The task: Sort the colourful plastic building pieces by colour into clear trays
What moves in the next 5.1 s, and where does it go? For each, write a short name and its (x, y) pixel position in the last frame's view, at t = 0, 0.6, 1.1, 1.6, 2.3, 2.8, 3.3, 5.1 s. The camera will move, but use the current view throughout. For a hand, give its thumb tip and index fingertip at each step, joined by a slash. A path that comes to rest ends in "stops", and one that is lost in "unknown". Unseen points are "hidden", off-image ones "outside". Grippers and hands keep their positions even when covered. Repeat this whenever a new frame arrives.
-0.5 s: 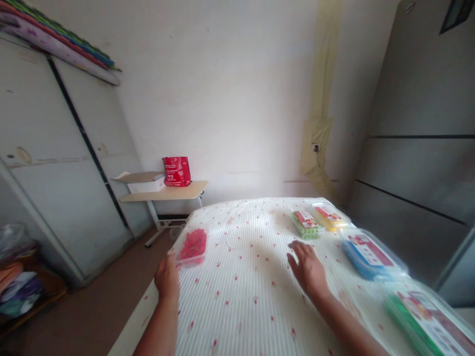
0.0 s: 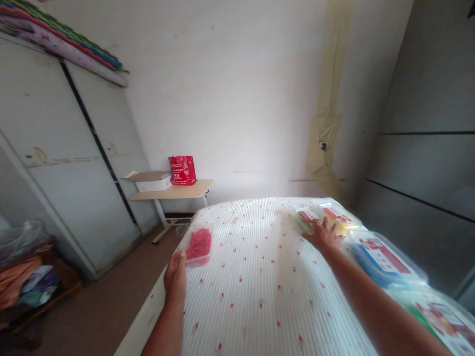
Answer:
clear tray for lime pieces: (309, 223) (285, 246) (227, 298) (185, 308) (177, 307) stops
clear lid with red and white label: (310, 218) (286, 240) (228, 290) (186, 299) (178, 299) stops
lime green building pieces: (307, 225) (283, 250) (224, 305) (181, 317) (177, 314) stops
clear box of yellow pieces: (338, 217) (338, 217) (338, 217) (338, 217) (336, 215) (331, 220) (254, 229) (228, 237)
clear box of blue pieces: (384, 261) (384, 261) (384, 261) (384, 261) (384, 261) (384, 261) (384, 261) (322, 248)
left hand: (182, 254)/(182, 250) (177, 265)/(176, 265) (201, 289)/(202, 299) (171, 298)/(171, 286) (164, 298)/(163, 287) (166, 299)/(163, 284) (160, 299)/(156, 289) (162, 298)/(159, 289)
right hand: (305, 233)/(313, 223) (289, 260)/(291, 242) (232, 348)/(234, 289) outside/(188, 319) (331, 220)/(327, 222) (321, 222)/(319, 224) (240, 236)/(239, 236) (332, 232)/(338, 239)

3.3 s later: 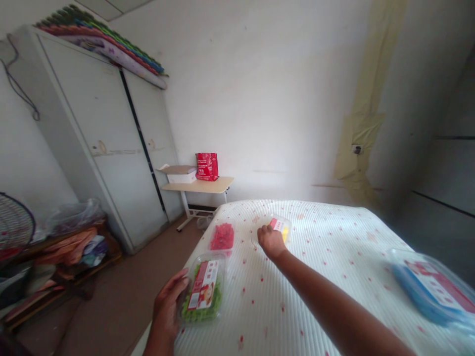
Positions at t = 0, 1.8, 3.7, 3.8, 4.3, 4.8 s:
clear box of yellow pieces: (278, 230) (250, 234) stops
clear box of blue pieces: (434, 290) (357, 262) (278, 239) stops
clear tray for green pieces: outside outside hidden outside (255, 291) (249, 284)
clear lid with brown and white label: hidden hidden hidden (394, 346) (255, 283) (249, 277)
green building discs: outside outside hidden outside (256, 300) (250, 292)
right hand: (262, 235)/(261, 236) (368, 246)/(376, 255) unknown

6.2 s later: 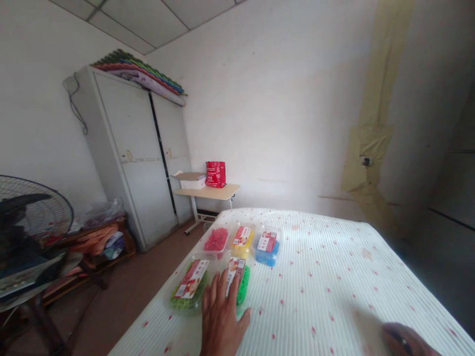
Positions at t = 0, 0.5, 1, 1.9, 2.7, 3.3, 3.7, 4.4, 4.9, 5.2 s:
clear tray for green pieces: (237, 280) (240, 285) (265, 314) (273, 318) (273, 310) (281, 310) stops
clear lid with brown and white label: (235, 272) (239, 276) (262, 305) (271, 303) (271, 297) (278, 303) (279, 305) (277, 310) (275, 308) (273, 308)
green building discs: (241, 285) (246, 288) (266, 325) (274, 330) (274, 319) (269, 316) (269, 317) (269, 320) stops
left hand: (236, 305)/(238, 273) (234, 314)/(246, 280) (242, 350)/(248, 295) (255, 318)/(244, 271) (262, 329)/(245, 273) (273, 327)/(252, 284) (275, 326)/(246, 283) (285, 338)/(248, 284) (290, 347)/(247, 284) (290, 346)/(247, 282)

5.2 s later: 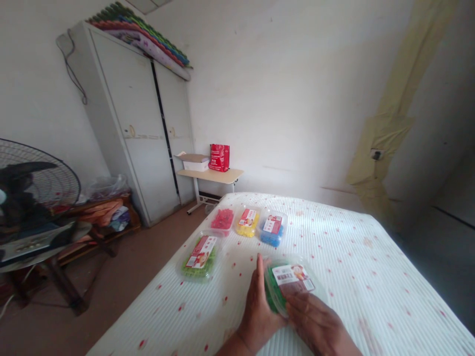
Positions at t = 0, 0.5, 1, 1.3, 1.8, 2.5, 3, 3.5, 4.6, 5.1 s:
clear tray for green pieces: (288, 287) (289, 287) (286, 288) (284, 285) (276, 274) (301, 281) (294, 260) (291, 279) (350, 248) (369, 259)
clear lid with brown and white label: (293, 280) (290, 281) (329, 289) (336, 295) (378, 303) stops
green building discs: (278, 292) (278, 292) (284, 287) (284, 285) (276, 272) (307, 285) (310, 301) stops
left hand: (294, 313)/(256, 258) (292, 311)/(257, 258) (290, 311)/(264, 263) (283, 307)/(259, 260) (270, 296)/(259, 254) (290, 297)/(314, 295) (286, 285)/(308, 289) (284, 290)/(258, 253) (264, 275)/(257, 258) (265, 278)/(261, 261)
right hand: (299, 324)/(283, 307) (302, 325)/(288, 308) (293, 291)/(286, 284) (303, 291)/(297, 284) (329, 297)/(320, 280) (337, 296)/(334, 281) (345, 302)/(344, 280) (351, 289)/(352, 291) (367, 278)/(372, 270) (390, 287)/(397, 280)

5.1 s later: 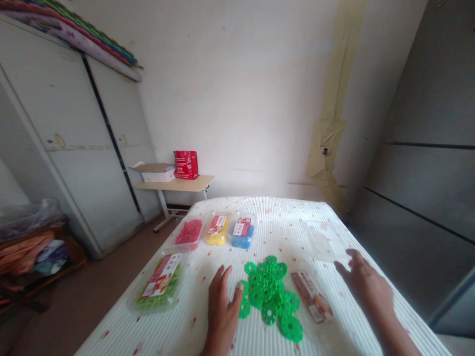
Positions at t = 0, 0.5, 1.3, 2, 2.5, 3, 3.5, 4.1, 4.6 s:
clear tray for lime pieces: (160, 283) (160, 283) (160, 283) (160, 283) (163, 285) (224, 303) (229, 305) (242, 292) (245, 293)
clear lid with red and white label: (161, 275) (161, 275) (161, 275) (161, 275) (164, 277) (226, 296) (229, 299) (245, 287) (253, 288)
lime green building pieces: (159, 289) (159, 289) (159, 289) (159, 289) (161, 291) (222, 309) (229, 310) (240, 293) (243, 294)
clear lid with brown and white label: (312, 297) (312, 296) (301, 276) (147, 305) (93, 316) (160, 304) stops
left hand: (235, 285)/(231, 268) (254, 301)/(251, 277) (258, 300)/(259, 281) unknown
right hand: (337, 262)/(343, 255) (312, 295)/(318, 271) (325, 261)/(324, 256) (220, 314)/(209, 300) (173, 312)/(168, 304) (248, 332)/(236, 331) (249, 268)/(249, 257) (259, 255)/(258, 254) (267, 258)/(265, 260)

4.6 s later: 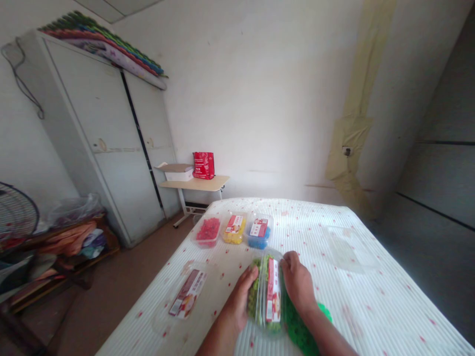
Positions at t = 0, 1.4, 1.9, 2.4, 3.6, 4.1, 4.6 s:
clear tray for lime pieces: (264, 293) (266, 281) (282, 264) (260, 282) (233, 270) (223, 270) (236, 264)
clear lid with red and white label: (272, 290) (306, 266) (322, 264) hidden (288, 246) (261, 269) (260, 274)
lime green building pieces: (263, 294) (269, 282) (296, 278) (294, 302) stops
left hand: (257, 268)/(264, 262) (254, 258)/(266, 261) (284, 241)/(275, 233) (255, 254)/(255, 249) (218, 261)/(236, 253) (209, 262)/(229, 249) (223, 262)/(239, 252)
right hand: (286, 260)/(284, 263) (319, 245)/(318, 257) (334, 247)/(331, 258) unknown

